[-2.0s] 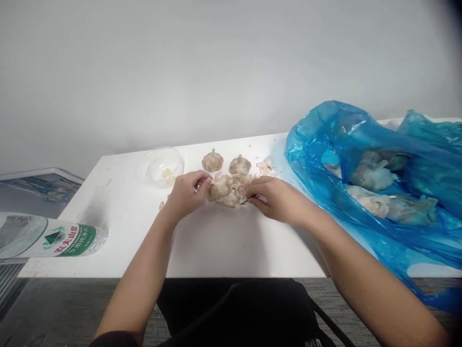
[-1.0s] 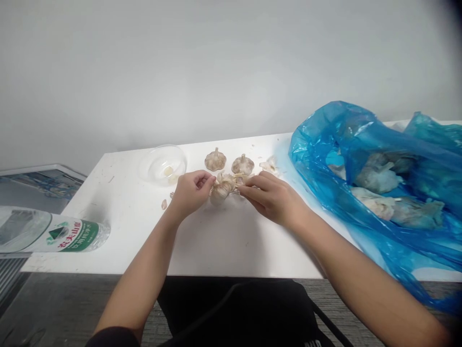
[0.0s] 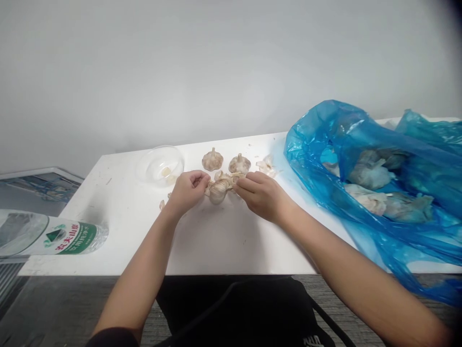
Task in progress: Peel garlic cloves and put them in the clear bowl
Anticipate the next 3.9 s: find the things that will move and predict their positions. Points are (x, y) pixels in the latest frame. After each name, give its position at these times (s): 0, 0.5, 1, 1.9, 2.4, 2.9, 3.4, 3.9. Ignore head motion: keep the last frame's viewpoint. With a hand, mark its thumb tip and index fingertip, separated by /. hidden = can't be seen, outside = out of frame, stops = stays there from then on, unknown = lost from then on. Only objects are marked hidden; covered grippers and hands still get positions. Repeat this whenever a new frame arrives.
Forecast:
right hand: (244, 184)/(244, 197) (248, 183)/(248, 193) (242, 183)/(235, 188) (242, 184)/(243, 197) (244, 188)/(244, 200) (243, 184)/(241, 192) (251, 179)/(249, 186) (249, 180)/(247, 185)

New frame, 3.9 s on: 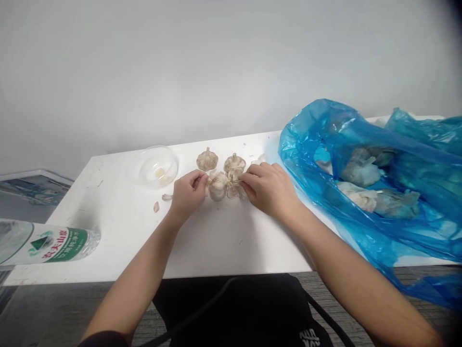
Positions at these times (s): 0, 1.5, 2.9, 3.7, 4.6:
partly peeled garlic bulb: (218, 187) (217, 186) (212, 184) (215, 181) (212, 179)
left hand: (207, 179)/(207, 185) (207, 178)/(207, 183) (201, 176)/(202, 182) (204, 176)/(208, 179) (198, 170)/(202, 172)
right hand: (244, 181)/(242, 185) (244, 179)/(241, 187) (245, 178)/(246, 182) (239, 175)/(237, 177) (238, 178)/(234, 180)

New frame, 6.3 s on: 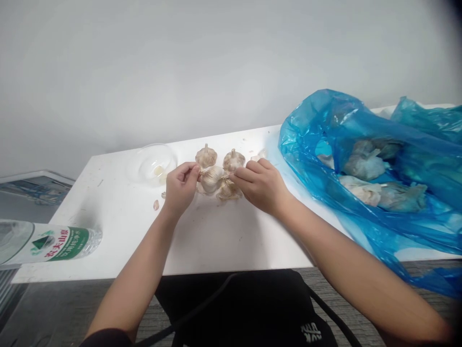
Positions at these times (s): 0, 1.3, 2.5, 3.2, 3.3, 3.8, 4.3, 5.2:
partly peeled garlic bulb: (212, 179) (207, 181) (202, 173) (210, 180) (210, 178) (201, 178) (206, 174) (212, 178)
left hand: (199, 168)/(202, 174) (198, 167)/(198, 173) (191, 164)/(191, 172) (201, 170)/(200, 172) (200, 169)/(199, 172) (188, 170)/(194, 171) (193, 171)/(198, 172) (195, 173)/(200, 175)
right hand: (240, 174)/(237, 184) (234, 176)/(228, 180) (232, 171)/(228, 169) (226, 172)/(221, 174) (227, 171)/(223, 172) (230, 170)/(229, 172) (226, 168)/(222, 168) (229, 173)/(231, 173)

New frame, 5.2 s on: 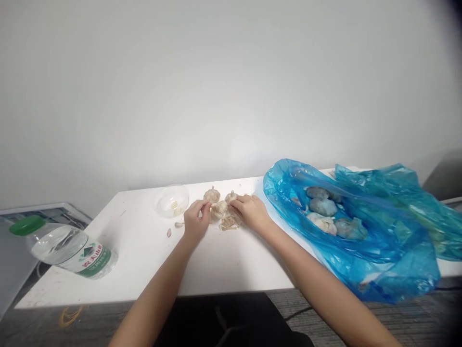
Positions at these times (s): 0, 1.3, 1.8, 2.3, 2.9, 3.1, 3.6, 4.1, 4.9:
partly peeled garlic bulb: (219, 209) (217, 218) (216, 218) (219, 217) stops
left hand: (208, 204)/(211, 207) (216, 209)/(214, 215) (216, 206)/(214, 215) (220, 205)/(218, 213) (221, 207)/(219, 216) (221, 207)/(218, 217) (222, 207)/(218, 216) (219, 202)/(219, 214) (220, 212)/(220, 216)
right hand: (232, 206)/(233, 207) (227, 213)/(226, 219) (229, 213)/(227, 220) (234, 213)/(234, 221) (233, 213)/(229, 216) (232, 213)/(227, 215) (231, 214)/(228, 218) (239, 207)/(237, 210) (236, 210)/(231, 210)

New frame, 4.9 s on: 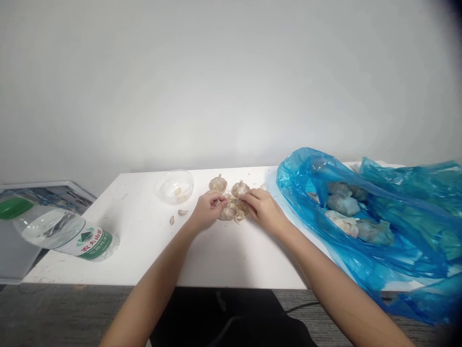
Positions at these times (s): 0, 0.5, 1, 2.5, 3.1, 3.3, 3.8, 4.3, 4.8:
left hand: (226, 202)/(226, 206) (226, 201)/(226, 204) (226, 201)/(226, 204) (227, 203)/(227, 205) (230, 205)/(235, 202) (229, 205)/(232, 200) (227, 206)/(228, 200) (224, 203)/(224, 200) (221, 200)/(219, 198)

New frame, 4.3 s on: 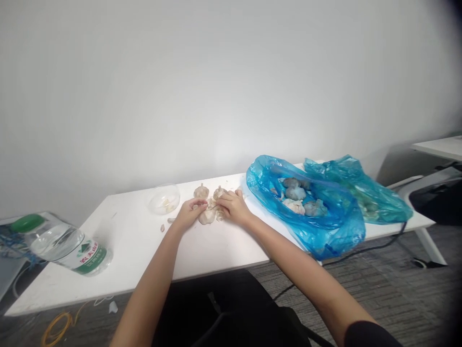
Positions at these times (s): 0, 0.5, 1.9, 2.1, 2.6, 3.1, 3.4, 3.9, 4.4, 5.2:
right hand: (221, 206)/(216, 207) (225, 201)/(219, 201) (230, 195)/(226, 196) (220, 207)/(217, 208) (223, 207)/(221, 213) (222, 205)/(219, 210) (224, 205)/(218, 209) (221, 206)/(219, 209) (225, 205)/(223, 212) (219, 204)/(220, 212)

